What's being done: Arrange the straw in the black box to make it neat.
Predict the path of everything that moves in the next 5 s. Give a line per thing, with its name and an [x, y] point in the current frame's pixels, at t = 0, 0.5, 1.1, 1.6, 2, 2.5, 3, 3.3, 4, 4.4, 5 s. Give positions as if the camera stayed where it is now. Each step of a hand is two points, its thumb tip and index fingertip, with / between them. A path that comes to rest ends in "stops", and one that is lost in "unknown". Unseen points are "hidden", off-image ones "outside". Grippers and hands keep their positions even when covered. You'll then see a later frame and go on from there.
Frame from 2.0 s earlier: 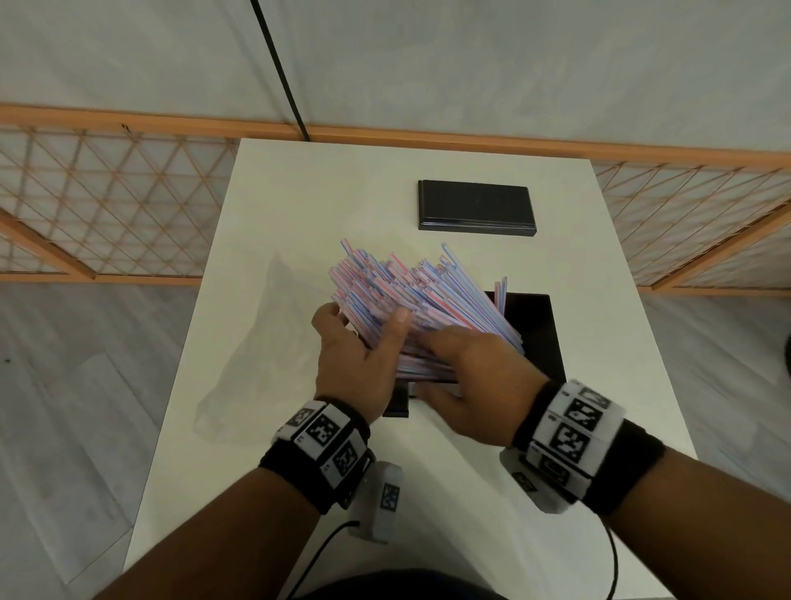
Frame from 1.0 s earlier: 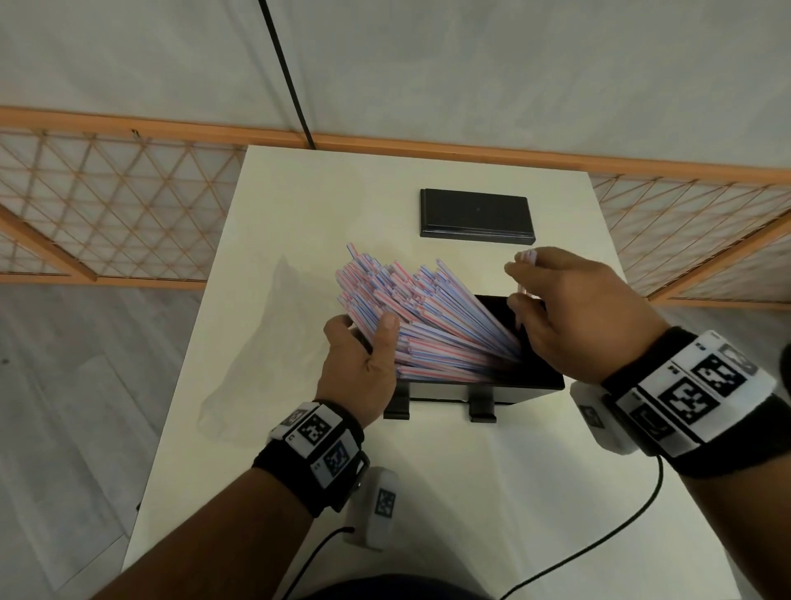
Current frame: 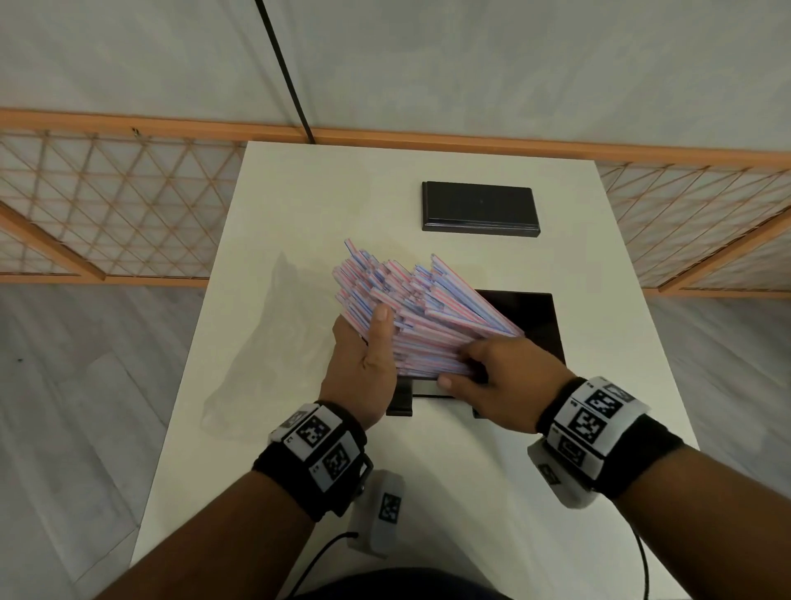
bunch of pink and blue striped straws: [420, 314] [422, 313] [421, 304] [415, 302] [418, 299] [425, 310] [421, 302] stops
left hand: [379, 304]/[371, 296] [357, 285]/[362, 293] [390, 304]/[367, 302] [416, 323]/[370, 310] [415, 334]/[360, 305] [370, 299]/[371, 308] [370, 301]/[370, 305] [372, 304]/[372, 312] [418, 330]/[372, 302] [422, 354]/[375, 317] [417, 333]/[367, 308]
right hand: [443, 380]/[469, 382] [425, 367]/[449, 385] [395, 377]/[413, 371] [395, 387]/[396, 375] [394, 396]/[414, 358] [442, 394]/[446, 378] [421, 409]/[429, 382] [420, 417]/[432, 381] [411, 414]/[430, 388] [397, 396]/[425, 380] [397, 393]/[415, 375]

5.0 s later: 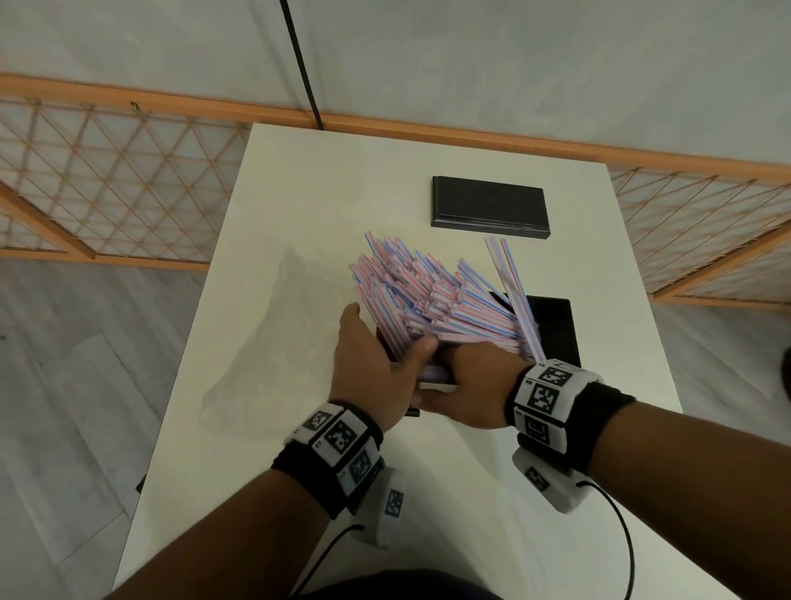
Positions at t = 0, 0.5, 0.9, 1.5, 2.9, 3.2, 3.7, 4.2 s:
bunch of pink and blue striped straws: [435, 303] [433, 302] [432, 302] [431, 316] [459, 217] [471, 287] [442, 313] [438, 315]
left hand: [432, 335]/[378, 306] [425, 322]/[388, 292] [385, 293]/[396, 296] [367, 291]/[380, 313] [504, 166]/[521, 156] [512, 99]/[447, 32] [340, 238]/[332, 217] [391, 306]/[383, 308]
right hand: [407, 396]/[423, 376] [397, 390]/[399, 356] [373, 365]/[384, 348] [498, 360]/[506, 353] [450, 264]/[455, 242] [486, 276]/[520, 302] [449, 345]/[466, 352] [450, 372]/[481, 340]

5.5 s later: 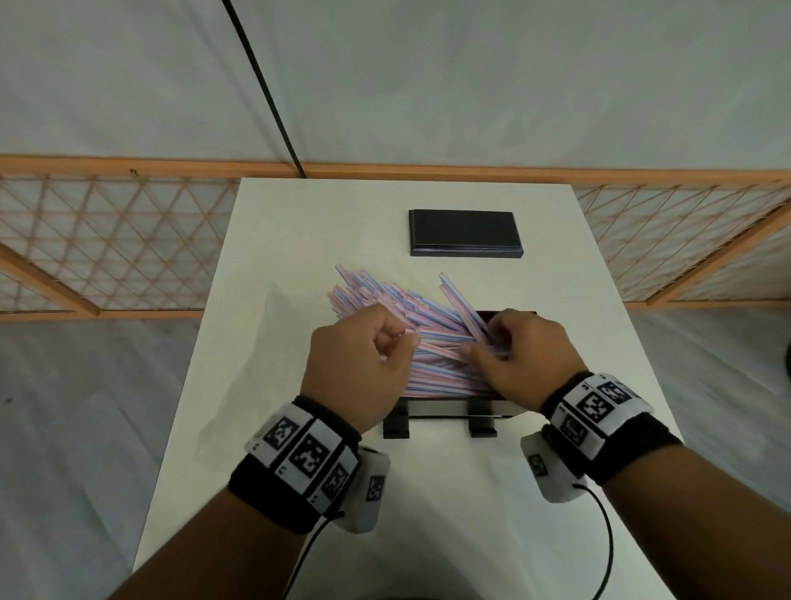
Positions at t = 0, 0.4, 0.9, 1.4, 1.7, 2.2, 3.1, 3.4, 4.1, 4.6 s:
bunch of pink and blue striped straws: [423, 336] [411, 333] [399, 331] [406, 333] [402, 335] [402, 336] [402, 335] [406, 341] [400, 338] [406, 349]
left hand: [414, 332]/[401, 343] [410, 346]/[328, 300] [450, 388]/[363, 311] [429, 348]/[353, 308] [387, 309]/[356, 304] [366, 312]/[364, 323] [383, 320]/[374, 331] [361, 297]/[333, 304] [361, 311]/[362, 302] [366, 304]/[353, 302]
right hand: [462, 346]/[488, 343] [467, 351]/[461, 329] [444, 346]/[428, 343] [440, 390]/[461, 324] [417, 382]/[442, 339] [411, 374]/[437, 324] [406, 386]/[431, 353] [416, 376]/[441, 335] [395, 389]/[415, 345] [416, 391]/[446, 350]

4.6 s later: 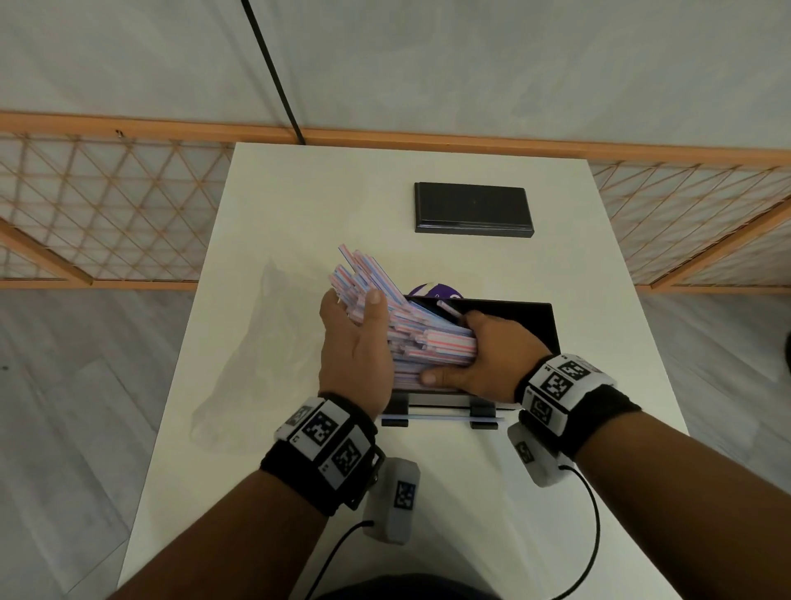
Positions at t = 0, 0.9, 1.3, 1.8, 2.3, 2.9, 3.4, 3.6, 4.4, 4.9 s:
bunch of pink and blue striped straws: [410, 334] [417, 334] [410, 330] [406, 326] [429, 333] [427, 332] [421, 324] [421, 325] [425, 327] [434, 333]
left hand: [369, 286]/[355, 282] [337, 281]/[311, 269] [369, 275]/[342, 268] [358, 282]/[300, 251] [392, 287]/[359, 246] [364, 285]/[353, 280] [359, 282]/[339, 287] [362, 291]/[371, 289] [417, 317]/[334, 286] [435, 340]/[357, 291]
right hand: [420, 379]/[451, 335] [440, 373]/[465, 330] [401, 380]/[417, 342] [418, 353]/[424, 322] [442, 365]/[459, 327] [427, 399]/[447, 364] [420, 411]/[435, 375] [416, 410]/[429, 372] [439, 392]/[450, 359] [473, 399]/[485, 398]

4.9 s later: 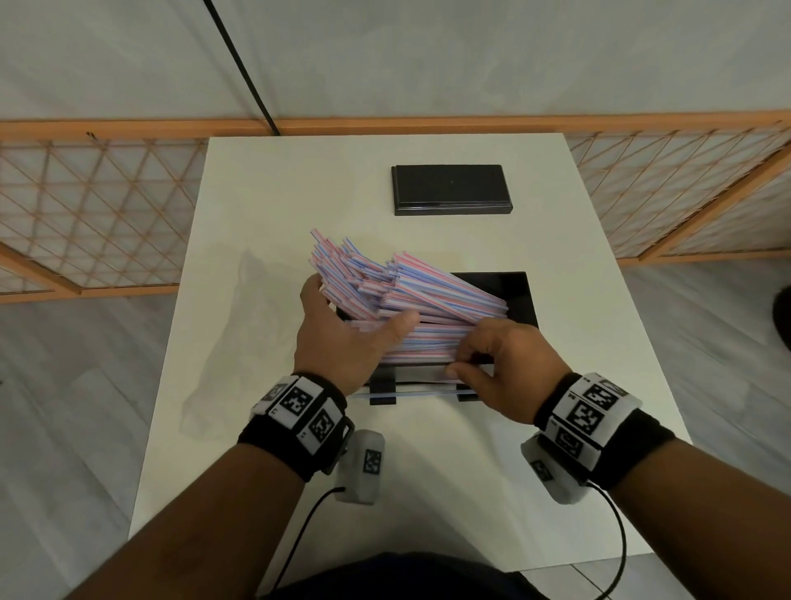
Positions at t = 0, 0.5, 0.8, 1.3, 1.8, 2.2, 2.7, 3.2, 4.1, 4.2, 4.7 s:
bunch of pink and blue striped straws: [410, 307] [423, 314] [421, 314] [414, 310] [406, 301] [406, 296] [404, 289] [396, 290] [395, 307] [398, 309] [402, 313]
left hand: [410, 312]/[334, 272] [402, 310]/[339, 282] [365, 281]/[333, 286] [307, 263]/[321, 265] [334, 267]/[329, 274] [341, 265]/[336, 279] [362, 297]/[339, 296] [363, 285]/[343, 280] [349, 267]/[332, 279] [353, 266]/[338, 277] [367, 220]/[344, 227]
right hand: [451, 368]/[463, 366] [437, 408]/[433, 398] [448, 398]/[439, 392] [502, 387]/[505, 376] [408, 352]/[427, 334] [388, 352]/[414, 337] [380, 345]/[409, 350] [365, 344]/[360, 307] [403, 354]/[441, 274] [404, 352]/[433, 282] [404, 353]/[433, 284]

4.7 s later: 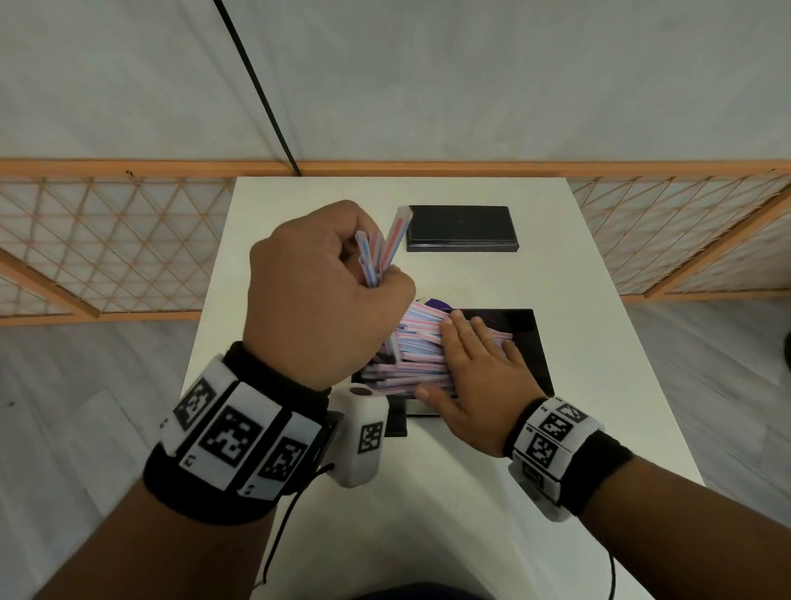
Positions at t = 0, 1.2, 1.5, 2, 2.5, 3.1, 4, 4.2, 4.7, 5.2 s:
left hand: [392, 264]/[374, 271] [400, 233]/[413, 204] [335, 302]/[311, 284] [360, 287]/[353, 290] [404, 188]/[388, 198] [359, 298]/[339, 293] [353, 189]/[344, 206] [373, 188]/[362, 207] [375, 290]/[343, 289] [360, 294]/[353, 304]
right hand: [418, 385]/[445, 318] [407, 321]/[433, 342] [405, 359]/[445, 346] [417, 364]/[439, 341] [401, 296]/[400, 294] [453, 336]/[449, 338] [463, 346]/[460, 331] [448, 320]/[450, 282] [438, 361]/[455, 334] [415, 380]/[442, 331]

